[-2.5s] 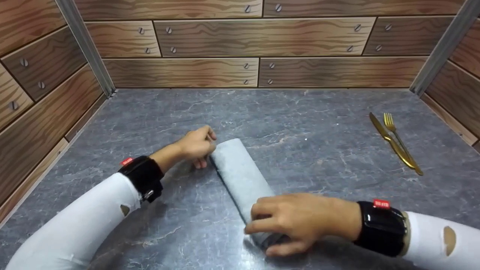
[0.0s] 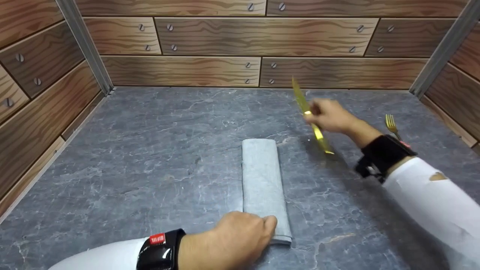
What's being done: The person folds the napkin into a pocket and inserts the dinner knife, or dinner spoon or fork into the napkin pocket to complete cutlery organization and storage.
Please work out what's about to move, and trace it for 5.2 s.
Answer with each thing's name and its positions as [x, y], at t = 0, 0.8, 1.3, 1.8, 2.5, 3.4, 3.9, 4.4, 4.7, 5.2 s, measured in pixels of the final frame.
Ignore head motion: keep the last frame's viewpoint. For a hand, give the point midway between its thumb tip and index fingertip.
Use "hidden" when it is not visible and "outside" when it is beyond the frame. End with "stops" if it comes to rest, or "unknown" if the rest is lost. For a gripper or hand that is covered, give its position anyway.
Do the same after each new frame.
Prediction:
gold dinner knife: [312, 119] [256, 146] [252, 153] [251, 156] [253, 159] stops
gold fork: [397, 137] [397, 137] [397, 137] [397, 137] [397, 137] hidden hidden [366, 143] [310, 130] [278, 145]
right hand: [311, 124] [262, 142] [258, 154] [260, 166] [262, 171] unknown

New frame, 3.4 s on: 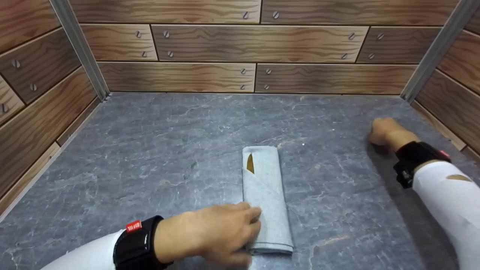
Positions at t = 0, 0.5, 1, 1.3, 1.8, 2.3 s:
gold fork: hidden hidden [358, 147] [303, 134] [272, 149] hidden
left hand: [257, 243] [247, 252] [257, 246] [257, 247] [265, 247] unknown

